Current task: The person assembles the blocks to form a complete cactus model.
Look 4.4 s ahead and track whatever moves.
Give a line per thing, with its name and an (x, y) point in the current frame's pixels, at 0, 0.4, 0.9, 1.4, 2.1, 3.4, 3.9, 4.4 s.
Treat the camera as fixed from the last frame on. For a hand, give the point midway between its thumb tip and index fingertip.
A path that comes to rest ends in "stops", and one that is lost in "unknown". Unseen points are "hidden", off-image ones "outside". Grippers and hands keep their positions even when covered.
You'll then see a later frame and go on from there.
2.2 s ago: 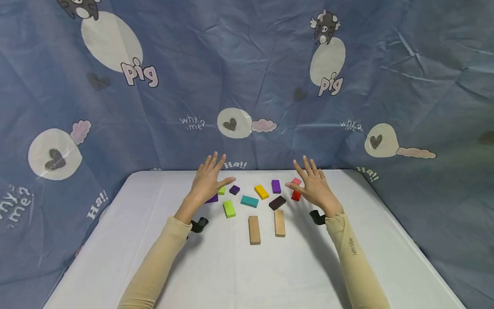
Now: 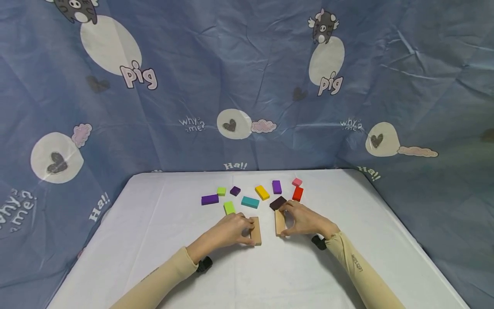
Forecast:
long wooden block: (255, 231) (256, 232) (261, 238) (265, 250) stops
long wooden block: (279, 223) (279, 221) (279, 220) (278, 220) (279, 219) (264, 211) (263, 215) (262, 216)
left hand: (249, 236) (251, 238) (255, 244) (258, 257) stops
right hand: (275, 223) (274, 221) (274, 220) (274, 220) (274, 220) (260, 211) (258, 216) (257, 216)

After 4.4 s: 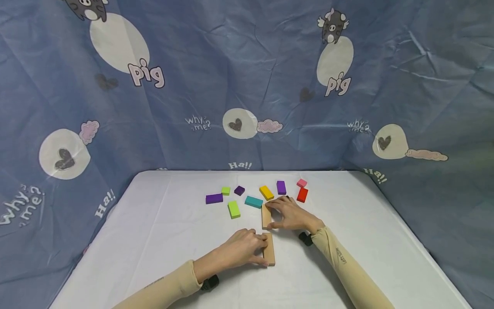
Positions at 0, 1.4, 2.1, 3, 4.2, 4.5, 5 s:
right hand: (261, 216) (260, 220) (262, 213) (288, 188) (299, 181) stops

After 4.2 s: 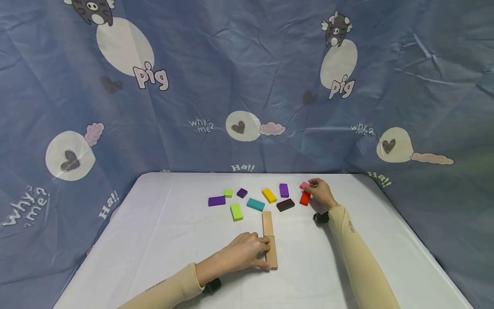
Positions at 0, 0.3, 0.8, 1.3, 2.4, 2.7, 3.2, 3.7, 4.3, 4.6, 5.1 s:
small pink block: (304, 185) (305, 185) (305, 185) (306, 185) (278, 192) (272, 200) (269, 206) stops
right hand: (302, 184) (301, 185) (302, 186) (302, 184) (274, 193) (269, 201) (265, 206) stops

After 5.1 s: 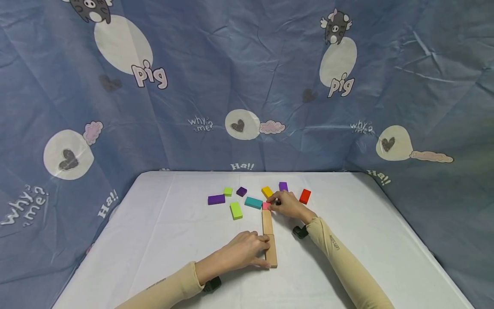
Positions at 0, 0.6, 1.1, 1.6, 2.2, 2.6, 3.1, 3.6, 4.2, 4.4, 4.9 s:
dark brown block: (279, 203) (279, 203) (279, 203) (284, 203) (286, 205) (285, 209) (282, 212) stops
right hand: (262, 205) (268, 199) (281, 195) (280, 201) (282, 206) (282, 209) (279, 214) (276, 217) (275, 217) (275, 217) (277, 209)

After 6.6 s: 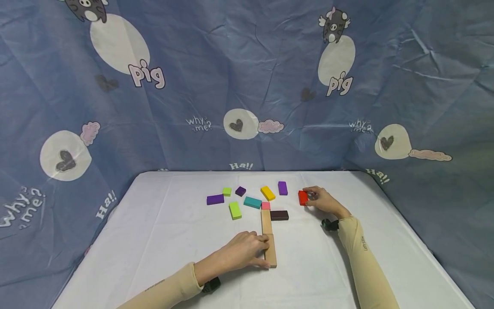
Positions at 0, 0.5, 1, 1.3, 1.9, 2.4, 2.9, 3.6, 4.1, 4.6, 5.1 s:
red block: (303, 197) (294, 201) (290, 202) (287, 202) stops
right hand: (299, 197) (290, 200) (285, 201) (284, 201) (282, 203) (283, 200) (287, 189) (279, 186) (278, 186) stops

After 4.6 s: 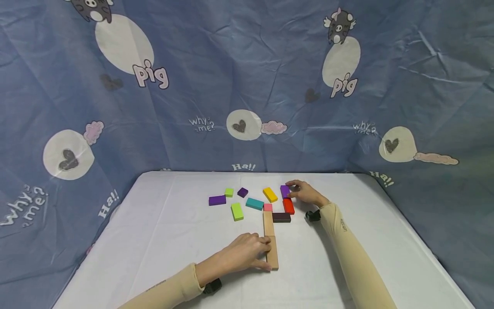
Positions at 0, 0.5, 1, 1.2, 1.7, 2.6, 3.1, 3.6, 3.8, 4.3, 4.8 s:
left hand: (266, 260) (266, 260) (266, 260) (265, 260) (266, 259) (255, 208) (249, 207) (250, 207) (250, 204) (251, 201) (253, 196)

